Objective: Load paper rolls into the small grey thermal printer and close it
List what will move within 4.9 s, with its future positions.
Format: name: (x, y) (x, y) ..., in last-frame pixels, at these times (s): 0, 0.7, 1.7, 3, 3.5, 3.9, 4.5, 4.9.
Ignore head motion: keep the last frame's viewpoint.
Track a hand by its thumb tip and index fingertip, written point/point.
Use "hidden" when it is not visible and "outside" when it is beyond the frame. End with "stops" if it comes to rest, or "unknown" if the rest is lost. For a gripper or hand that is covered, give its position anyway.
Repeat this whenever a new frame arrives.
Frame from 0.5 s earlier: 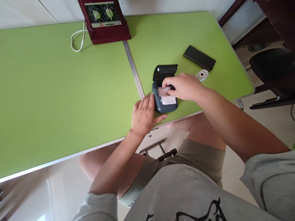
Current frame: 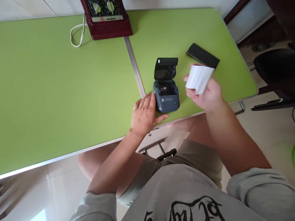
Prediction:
white paper roll with wide black core: (199, 79) (187, 85) stops
white paper roll with narrow core: (206, 74) (206, 74) (203, 76) (164, 89) (167, 92) (168, 94) (170, 99) (170, 99)
left hand: (167, 115)/(154, 93) (168, 114)/(153, 93) (167, 115)/(153, 93) (167, 115)/(153, 93) (165, 114)/(164, 97) (165, 115)/(165, 100) stops
right hand: (195, 77)/(186, 70) (180, 91)/(184, 83) (194, 83)/(198, 70) (168, 87)/(166, 89) (173, 96)/(170, 97) (173, 78)/(174, 53) (172, 85)/(180, 103) (168, 88)/(179, 102)

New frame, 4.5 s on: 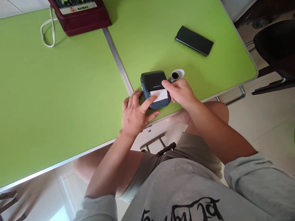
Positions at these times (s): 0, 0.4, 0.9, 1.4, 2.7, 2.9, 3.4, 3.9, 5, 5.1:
white paper roll with narrow core: (159, 95) (159, 95) (159, 95) (159, 95) (159, 95) (159, 95) (159, 95) (155, 86) (194, 65) (197, 65)
left hand: (157, 111)/(154, 96) (158, 111)/(154, 96) (161, 109)/(143, 88) stops
right hand: (159, 79)/(171, 98) (157, 83)/(170, 96) (167, 82)/(175, 98) (165, 83)/(175, 99) (163, 87)/(176, 99) (164, 87)/(177, 98) (160, 68)/(166, 77) (160, 84)/(152, 78) (187, 74)/(195, 58) (190, 74)/(198, 56)

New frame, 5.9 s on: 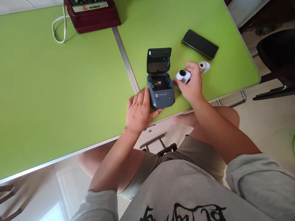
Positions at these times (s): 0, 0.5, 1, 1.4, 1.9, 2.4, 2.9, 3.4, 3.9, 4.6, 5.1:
white paper roll with wide black core: (183, 76) (181, 75) (180, 75) (180, 74) (179, 76) (179, 76) (164, 76) (159, 84) (162, 89) (164, 94) (164, 94)
left hand: (162, 108)/(147, 88) (161, 108)/(147, 88) (161, 108)/(147, 88) (161, 108)/(147, 88) (161, 109)/(147, 88) (162, 107)/(147, 87) (161, 110)/(148, 88) (161, 110)/(148, 87) (159, 109)/(161, 94) (159, 109)/(160, 93) (160, 109)/(156, 88)
right hand: (172, 81)/(182, 66) (173, 81)/(178, 71) (173, 80)/(179, 69) (177, 79)/(178, 68) (176, 80)/(178, 74) (175, 78)/(178, 74) (162, 84)/(165, 77) (163, 83)/(164, 85) (174, 79)/(174, 65) (165, 84)/(164, 71) (163, 86)/(159, 71)

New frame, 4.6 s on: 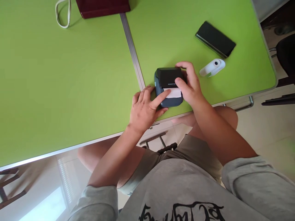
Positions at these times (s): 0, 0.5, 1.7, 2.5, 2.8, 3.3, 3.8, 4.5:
white paper roll with wide black core: (173, 93) (173, 93) (173, 93) (173, 93) (173, 93) (173, 93) (169, 83) (204, 77)
left hand: (164, 107)/(167, 90) (165, 108)/(163, 85) (167, 107)/(154, 83) (166, 106)/(155, 81) (167, 106)/(156, 81) (168, 107)/(154, 83) stops
right hand: (175, 81)/(174, 66) (171, 83)/(168, 67) (184, 74)/(178, 68) (179, 79)/(175, 60) (175, 83)/(174, 62) (170, 84)/(175, 62) (168, 82)/(169, 78) (189, 87)/(194, 75)

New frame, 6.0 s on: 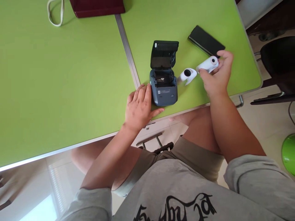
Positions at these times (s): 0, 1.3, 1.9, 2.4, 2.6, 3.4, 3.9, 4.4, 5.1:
white paper roll with narrow core: (209, 64) (163, 78) (166, 84) (167, 91) stops
left hand: (163, 110)/(150, 85) (161, 107)/(150, 84) (160, 108)/(164, 92) (159, 108)/(164, 93) (159, 108)/(163, 93) (160, 108)/(158, 87) (163, 107)/(149, 83) (157, 109)/(149, 85) (162, 110)/(148, 84)
right hand: (199, 70)/(214, 56) (169, 78)/(168, 84) (174, 69)/(174, 52) (181, 72)/(188, 91) (168, 80)/(184, 97) (166, 82)/(181, 99) (171, 76)/(180, 97) (164, 84)/(181, 98) (169, 78)/(178, 99)

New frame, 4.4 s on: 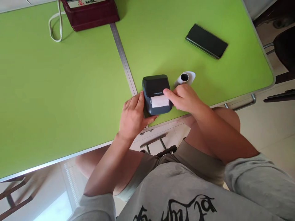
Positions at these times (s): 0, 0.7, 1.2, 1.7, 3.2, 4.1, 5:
white paper roll with wide black core: (185, 78) (185, 78) (185, 78) (185, 78) (185, 78) (184, 79) (158, 83)
white paper roll with narrow core: (159, 101) (159, 101) (159, 101) (159, 101) hidden hidden (201, 71)
right hand: (159, 90)/(179, 103) (164, 83)/(176, 104) (162, 93)/(175, 108) (167, 84)/(182, 100) unknown

